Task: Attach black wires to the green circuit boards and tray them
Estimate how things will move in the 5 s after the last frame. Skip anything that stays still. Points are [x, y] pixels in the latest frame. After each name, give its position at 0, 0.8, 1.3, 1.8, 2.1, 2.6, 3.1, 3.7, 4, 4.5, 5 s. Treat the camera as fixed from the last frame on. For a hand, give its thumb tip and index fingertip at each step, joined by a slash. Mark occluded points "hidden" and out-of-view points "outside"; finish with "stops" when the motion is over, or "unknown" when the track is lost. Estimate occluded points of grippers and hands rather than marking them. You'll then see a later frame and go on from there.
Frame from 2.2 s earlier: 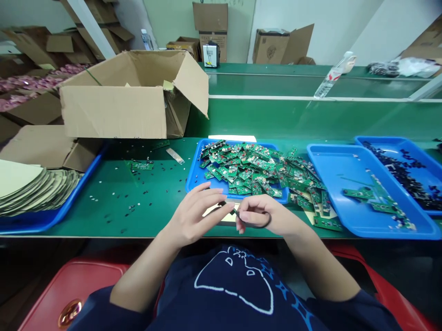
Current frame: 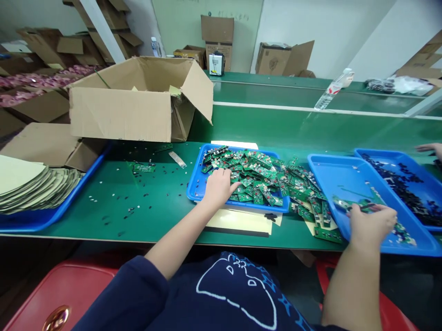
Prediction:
green circuit board: hidden [224, 185] [232, 196] [230, 205] [223, 201] [225, 204] [223, 213] [230, 217] [231, 218] [230, 218] [231, 223]
thin black strip: [347, 206] [262, 207] [248, 210] [242, 218] [235, 214] [236, 217] [245, 208] [237, 208] [237, 209] [237, 209] [250, 206]
left hand: [237, 183]/[233, 176] [226, 188]/[227, 183] [222, 202]/[227, 200] [237, 209]/[233, 215] [235, 204]/[233, 204] [239, 207]/[232, 213] [228, 203]/[234, 207] [234, 213]/[245, 204] [235, 213]/[246, 205] [236, 209]/[244, 211] [236, 208]/[241, 221]

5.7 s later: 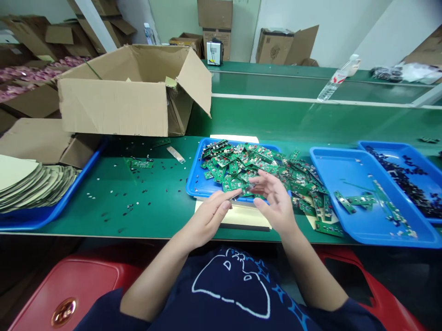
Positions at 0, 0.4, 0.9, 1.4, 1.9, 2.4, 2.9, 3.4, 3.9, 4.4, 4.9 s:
green circuit board: [233, 197] [234, 202] [215, 190] [230, 199] [233, 198] [233, 192] [233, 200] [234, 210] [232, 197] [235, 200] [235, 209]
thin black strip: [249, 190] [249, 199] [243, 200] [250, 217] [242, 213] [239, 202] [236, 197] [240, 200] [237, 203] [238, 197] [241, 200]
left hand: [229, 204]/[242, 190] [236, 210]/[242, 195] [221, 195]/[224, 182] [224, 201]/[236, 198] [230, 203]/[234, 188] [233, 199]/[233, 184] [234, 207]/[240, 198] [234, 214]/[238, 213] [233, 204]/[232, 192] [236, 208]/[236, 197] [234, 215]/[239, 212]
right hand: [252, 199]/[260, 171] [245, 202]/[246, 204] [266, 224]/[261, 212] [247, 208]/[246, 217] [238, 202]/[240, 214] [241, 202]/[240, 203] [238, 199]/[238, 198] [245, 199]/[241, 202] [239, 206]/[242, 208] [236, 201]/[240, 208] [250, 201]/[250, 196]

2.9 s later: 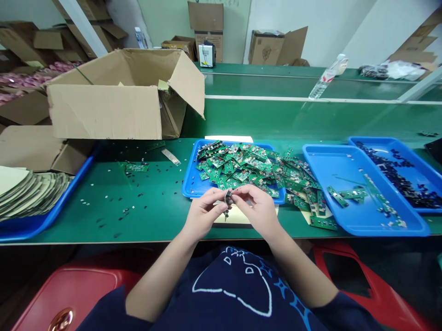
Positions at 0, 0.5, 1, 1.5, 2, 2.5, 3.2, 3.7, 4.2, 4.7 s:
green circuit board: [228, 200] [229, 209] [227, 196] [230, 200] [229, 208] [224, 206] [231, 210] [224, 199] [231, 204] [234, 203]
thin black strip: [231, 197] [235, 199] [232, 203] [233, 197] [236, 199] [235, 193] [237, 202] [233, 202] [237, 209] hidden
left hand: [228, 206]/[234, 197] [229, 213]/[234, 212] [228, 204]/[227, 192] [231, 208]/[231, 196] [229, 214]/[234, 211] [227, 215]/[229, 199] [230, 220]/[236, 206] [226, 208]/[228, 195] [228, 209]/[233, 197] [232, 211]/[234, 197]
right hand: [233, 198]/[233, 197] [239, 198]/[236, 202] [233, 205]/[237, 207] [231, 200]/[235, 207] [244, 200]/[243, 195] [242, 194]/[243, 189] [239, 202]/[241, 206] [241, 218]/[235, 208] [237, 210]/[241, 218] [237, 207]/[240, 214]

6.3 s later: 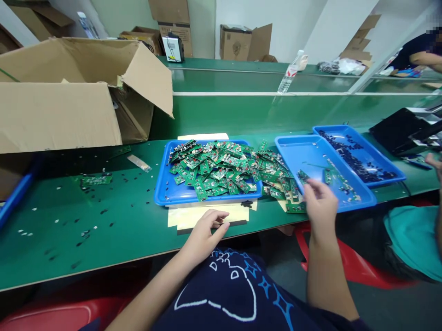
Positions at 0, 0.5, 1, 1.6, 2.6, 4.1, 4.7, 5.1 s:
green circuit board: hidden hidden hidden hidden hidden [209, 226] [211, 215] [216, 213]
thin black strip: [233, 223] [233, 223] [233, 223] [215, 234] [319, 190] [209, 208] [214, 203] [218, 206]
left hand: [227, 224]/[230, 218] [244, 215]/[245, 205] [204, 226]/[204, 219] [181, 239]/[179, 219] [181, 235]/[177, 218] [217, 210]/[224, 217] [212, 206]/[221, 206] [216, 210]/[223, 216]
right hand: [300, 188]/[302, 184] [253, 208]/[249, 208] [222, 230]/[219, 227] [185, 235]/[179, 235] [329, 187]/[329, 177] [222, 212]/[209, 193] [224, 206]/[217, 204] [226, 204]/[218, 205]

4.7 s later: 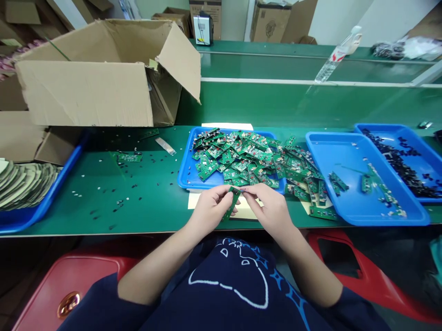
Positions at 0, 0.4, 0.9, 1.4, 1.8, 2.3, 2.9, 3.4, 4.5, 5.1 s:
green circuit board: [232, 202] [238, 202] [229, 192] [231, 191] [237, 195] [236, 185] [233, 200] [228, 197] [235, 201] [273, 190]
thin black strip: [241, 190] [244, 194] [264, 163] [292, 230] [285, 218] [275, 230] [248, 216] [253, 173] [250, 237] [296, 194]
left hand: [235, 193]/[242, 195] [238, 198]/[244, 205] [228, 203]/[240, 182] [225, 198]/[238, 190] [235, 205]/[241, 187] [232, 196]/[234, 178] [231, 205]/[237, 189] [231, 205]/[234, 191] [232, 207]/[240, 203] [239, 195]/[242, 190]
right hand: [246, 195]/[239, 193] [249, 194]/[240, 193] [332, 161]/[324, 151] [245, 205]/[245, 214] [240, 202]/[241, 215] [237, 194]/[231, 182] [243, 189]/[239, 184] [274, 186]/[281, 177] [235, 204]/[240, 215] [289, 184]/[298, 183]

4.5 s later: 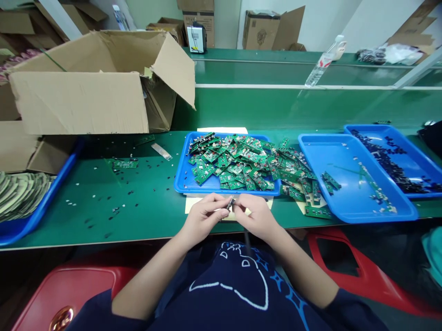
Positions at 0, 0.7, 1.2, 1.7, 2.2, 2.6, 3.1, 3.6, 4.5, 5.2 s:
green circuit board: [230, 204] [267, 192] [329, 184] stops
green circuit board: hidden hidden [202, 175] [209, 194] [218, 201] [220, 198] [226, 204] [226, 205] [224, 201] [226, 200]
thin black strip: [247, 239] [290, 195] [262, 197] [229, 199] [234, 209] [233, 208] [232, 202] [231, 198] [259, 207] [255, 218]
left hand: [228, 210]/[236, 206] [235, 198]/[238, 192] [197, 181]/[194, 182] [217, 181]/[216, 184] [235, 201]/[229, 208] [234, 197]/[235, 199] [229, 200]/[238, 205] [229, 198]/[232, 214] [226, 208]/[235, 193] [232, 210]/[236, 191]
right hand: [231, 207]/[237, 218] [282, 186]/[291, 184] unknown

